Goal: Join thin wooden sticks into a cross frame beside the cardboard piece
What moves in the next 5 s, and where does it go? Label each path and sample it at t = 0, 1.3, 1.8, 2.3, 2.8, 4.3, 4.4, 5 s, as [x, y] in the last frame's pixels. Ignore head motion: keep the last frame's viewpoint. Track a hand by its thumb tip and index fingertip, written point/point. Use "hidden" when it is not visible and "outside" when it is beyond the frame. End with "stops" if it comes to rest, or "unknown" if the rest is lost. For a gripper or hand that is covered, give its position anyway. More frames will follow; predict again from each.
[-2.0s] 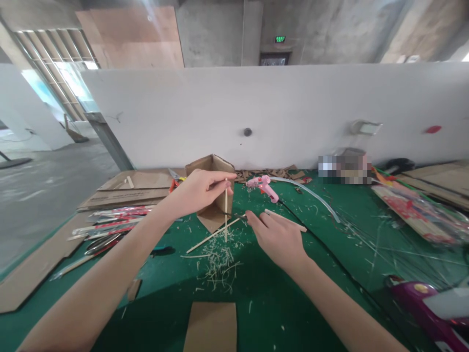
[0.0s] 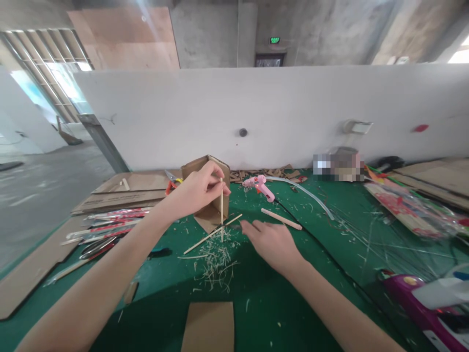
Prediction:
slim craft knife: [239, 228] [231, 234] [236, 223] [236, 218] [234, 232] [238, 219] [238, 219] [240, 226]
right hand: [251, 230]/[245, 224] [246, 234]/[242, 233] [246, 231]/[241, 224] [247, 228]/[238, 218] [247, 232]/[240, 225] [246, 226]/[243, 214] [245, 226]/[244, 217] [245, 229]/[247, 230]

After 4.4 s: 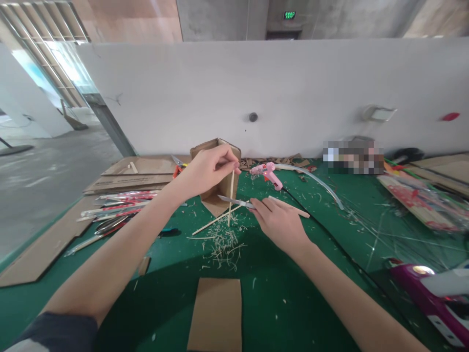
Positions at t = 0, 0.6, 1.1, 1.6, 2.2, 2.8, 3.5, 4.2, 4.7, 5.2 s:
slim craft knife: [246, 204] [249, 211] [246, 219] [248, 203] [247, 206] [248, 209] [245, 215] [246, 214] [247, 207] [242, 221]
right hand: [254, 211]/[252, 203] [254, 214]/[254, 215] [253, 217]/[254, 220] [256, 212]/[254, 209] [254, 216]/[253, 215] [251, 218]/[253, 218] [251, 219]/[253, 219] [252, 218]/[253, 219] [252, 216]/[253, 217] [249, 220]/[250, 221]

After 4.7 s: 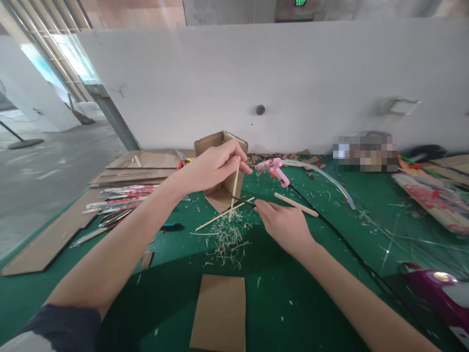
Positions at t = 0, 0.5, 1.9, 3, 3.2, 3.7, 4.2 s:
slim craft knife: [252, 203] [246, 218] [248, 216] [249, 210] [245, 220] [247, 214] [249, 213]

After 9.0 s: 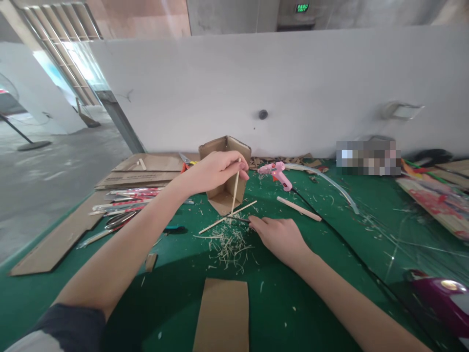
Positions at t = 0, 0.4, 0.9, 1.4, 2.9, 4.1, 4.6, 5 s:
thin wooden stick: [235, 191] [236, 190] [235, 190] [236, 192] [236, 192] [249, 188] [255, 200] [252, 182]
slim craft knife: [248, 222] [251, 215] [247, 223] [249, 215] [249, 212] [297, 190] [287, 195] [283, 197]
left hand: [241, 163]/[248, 171] [241, 163]/[248, 171] [241, 164]/[247, 174] [244, 165]/[247, 175] [244, 165]/[245, 175] [249, 197]/[248, 201] [251, 198]/[247, 206] [239, 165]/[239, 168]
right hand: [257, 223]/[254, 221] [258, 220]/[254, 214] [256, 224]/[254, 222] [257, 221]/[252, 215] [257, 220]/[252, 213] [300, 199]/[289, 198] [279, 200]/[277, 203] unknown

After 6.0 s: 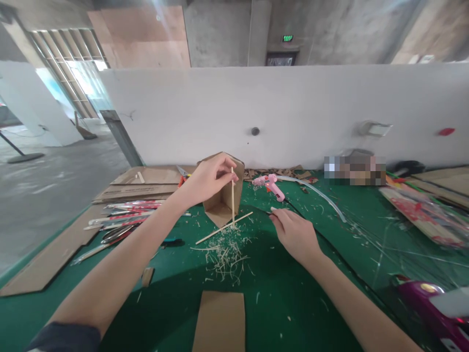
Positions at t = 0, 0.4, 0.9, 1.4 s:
slim craft knife: [269, 213] [242, 218] [245, 211] [245, 213]
right hand: [273, 219]/[271, 218] [243, 219]/[249, 222] [250, 214]/[254, 216] [248, 217]/[254, 220]

